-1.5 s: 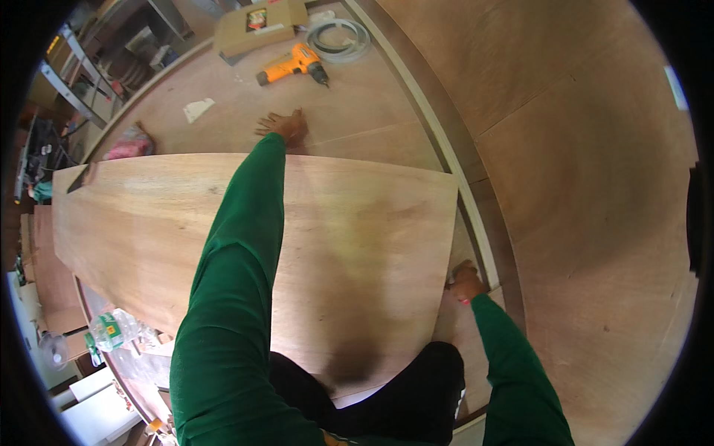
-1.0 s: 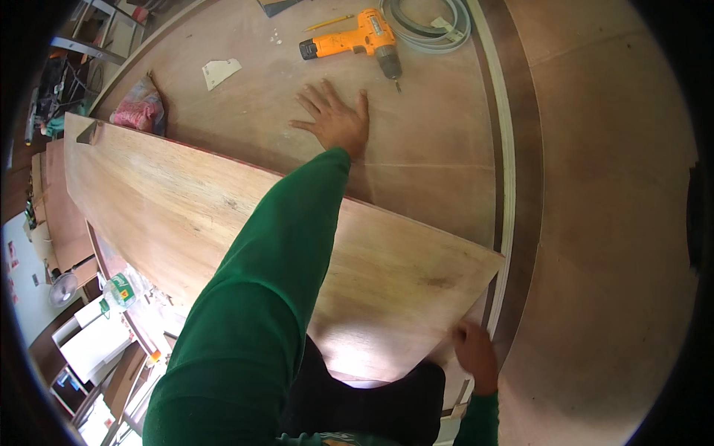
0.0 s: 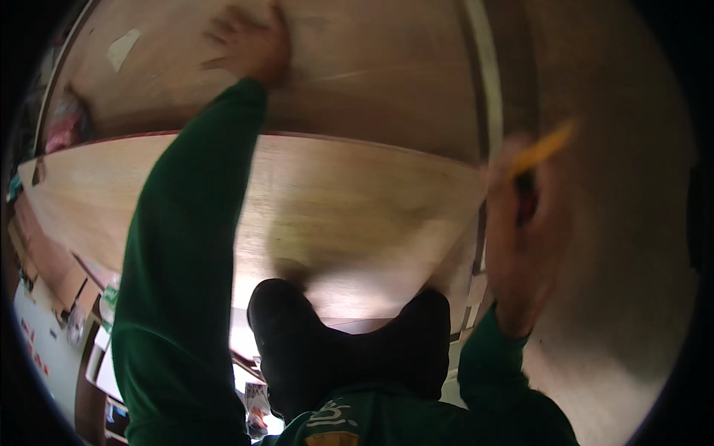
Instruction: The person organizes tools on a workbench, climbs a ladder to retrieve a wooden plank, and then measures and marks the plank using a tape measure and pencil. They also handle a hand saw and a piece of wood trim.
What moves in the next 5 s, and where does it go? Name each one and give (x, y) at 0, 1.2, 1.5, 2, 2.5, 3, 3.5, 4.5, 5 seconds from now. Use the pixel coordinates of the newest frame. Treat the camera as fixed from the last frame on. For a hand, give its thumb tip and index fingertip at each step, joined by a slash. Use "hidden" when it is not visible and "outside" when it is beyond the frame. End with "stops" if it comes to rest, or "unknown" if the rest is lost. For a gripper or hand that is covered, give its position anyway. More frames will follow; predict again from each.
yellow pencil: (540, 151) (457, 223) (452, 234) (463, 278) (463, 304) (466, 291) (442, 321) (437, 344) (446, 356)
red tape measure with yellow blade: (444, 277) (444, 277) (444, 277) (444, 277) (444, 277) (444, 277) (437, 289) (425, 358) (426, 366)
small plywood block: hidden hidden hidden (463, 289) (467, 310) (477, 296) stops
left hand: (283, 4)/(226, 6) (340, 47)/(335, 18) (436, 303)/(454, 282) (456, 264)/(469, 252) (463, 277)/(464, 260) (470, 262)/(479, 241) (429, 290)/(440, 270) (416, 350)/(433, 346) (419, 362)/(423, 350)
right hand: (484, 173)/(487, 162) (456, 238)/(461, 232) (454, 250)/(458, 240) (461, 290)/(471, 283) (452, 317)/(459, 304) (457, 305)/(472, 289) (437, 332)/(439, 321) (427, 351)/(426, 345) (434, 359)/(438, 356)

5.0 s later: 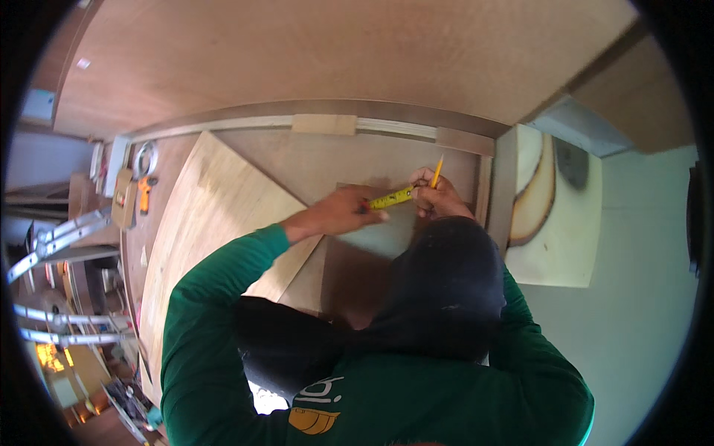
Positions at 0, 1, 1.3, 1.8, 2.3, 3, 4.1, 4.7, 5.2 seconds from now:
yellow pencil: (436, 173) (453, 186) (448, 193) (449, 187) (499, 163) (500, 127) hidden (469, 218) (501, 139)
red tape measure with yellow blade: (368, 205) (154, 131) (151, 126) (139, 121) (199, 128) (261, 118) (250, 164) (253, 161) (252, 154)
left hand: (383, 219)/(376, 205) (154, 125)/(144, 124) (149, 120)/(139, 119) (137, 117)/(130, 113) (197, 125)/(189, 128) (264, 116)/(258, 115) (255, 160)/(251, 165) (260, 156)/(255, 163) (258, 146)/(255, 154)
right hand: (413, 193)/(413, 186) (435, 196)/(434, 189) (431, 200)/(429, 196) (429, 196)/(427, 192) (474, 157)/(477, 156) (484, 113)/(483, 114) (432, 241)/(426, 241) (463, 218)/(482, 217) (495, 147)/(511, 134)

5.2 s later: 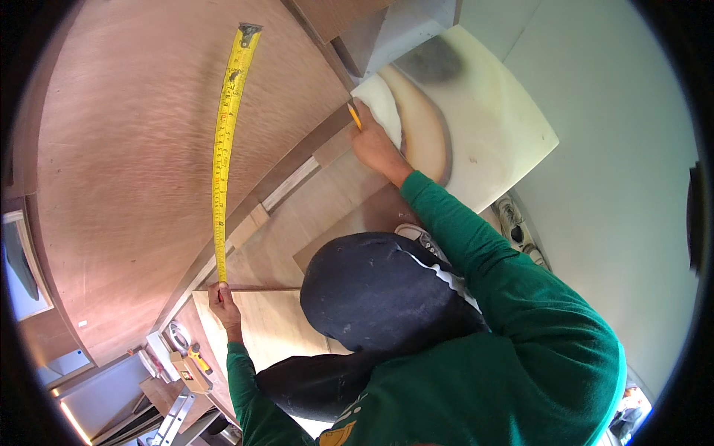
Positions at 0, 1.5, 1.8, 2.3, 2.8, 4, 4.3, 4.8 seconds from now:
yellow pencil: (355, 117) (340, 109) (366, 156) (356, 117) (363, 98) (371, 85) (370, 86) (363, 86)
red tape measure with yellow blade: (222, 291) (218, 296) (230, 294) (215, 264) (199, 267) (210, 242) stops
left hand: (221, 283)/(226, 288) (218, 289)/(221, 294) (232, 289)/(231, 291) (222, 258)/(220, 261) (201, 259)/(199, 260) (208, 241)/(205, 246) stops
right hand: (354, 130)/(361, 101) (338, 122)/(341, 104) (348, 157)/(341, 161) (330, 127)/(331, 127) (340, 106)/(344, 110) (350, 96)/(352, 99) (348, 98)/(349, 100) (344, 98)/(345, 109)

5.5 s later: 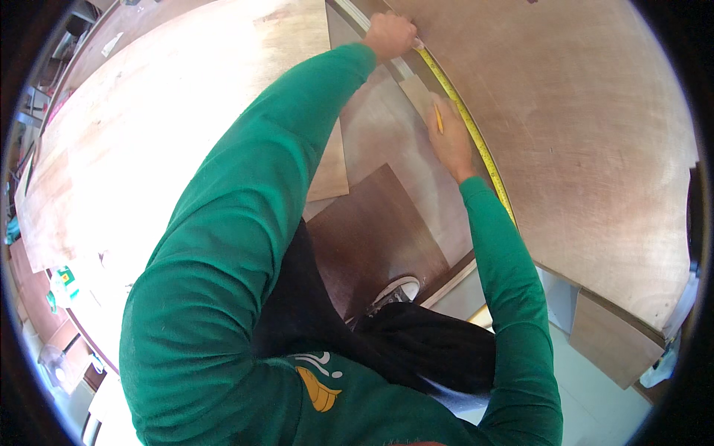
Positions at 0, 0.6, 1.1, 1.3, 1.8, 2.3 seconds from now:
yellow pencil: (438, 119) (456, 91) (443, 79) (446, 74) (443, 74) (449, 74)
right hand: (433, 109)/(438, 99) (446, 82)/(449, 78) (440, 84)/(444, 97) (444, 82)/(448, 94) stops

